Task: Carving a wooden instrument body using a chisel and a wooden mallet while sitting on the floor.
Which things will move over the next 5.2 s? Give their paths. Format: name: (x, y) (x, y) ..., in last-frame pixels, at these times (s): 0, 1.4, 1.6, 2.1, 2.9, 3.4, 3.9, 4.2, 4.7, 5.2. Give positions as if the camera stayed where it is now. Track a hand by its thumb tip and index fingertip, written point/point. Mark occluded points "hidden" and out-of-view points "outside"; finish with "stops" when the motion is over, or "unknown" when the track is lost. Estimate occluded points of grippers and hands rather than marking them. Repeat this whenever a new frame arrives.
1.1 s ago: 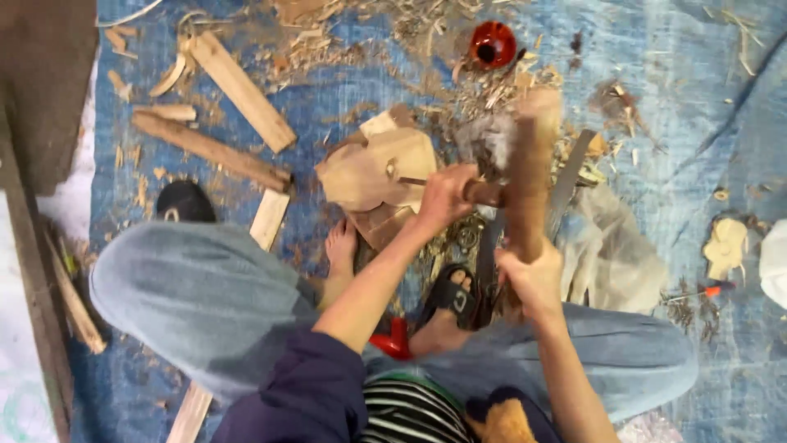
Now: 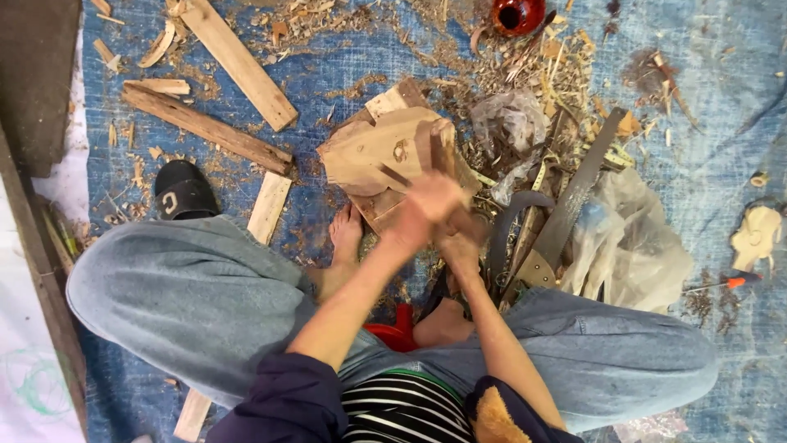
chisel with dark wooden handle: (430, 199) (367, 142) (362, 138) (370, 152) (356, 107) (392, 121) (406, 113) (381, 137) (369, 138) (380, 136)
wooden club mallet: (450, 191) (486, 218) (472, 220) (486, 219) (487, 220) (480, 218) (476, 218) (473, 218) (465, 218) (465, 220)
pale wooden instrument body: (381, 151) (423, 175) (413, 175) (429, 173) (429, 152) stops
left hand: (464, 191)/(458, 199) (378, 156)/(372, 151) (382, 152)/(373, 152) (386, 169)/(382, 173) (393, 96)/(382, 96) (425, 99)/(414, 119) (432, 117)/(417, 99) (421, 134)/(400, 126) (403, 118)/(388, 133) (409, 114)/(398, 132)
right hand: (443, 233)/(449, 225) (452, 221)/(462, 223) (435, 222)/(446, 225) (457, 215)/(464, 222) (458, 219)/(457, 224) (452, 219)/(452, 224) (448, 222)/(449, 225) (446, 224)/(448, 227) (439, 234)/(443, 235) (438, 236)/(442, 236)

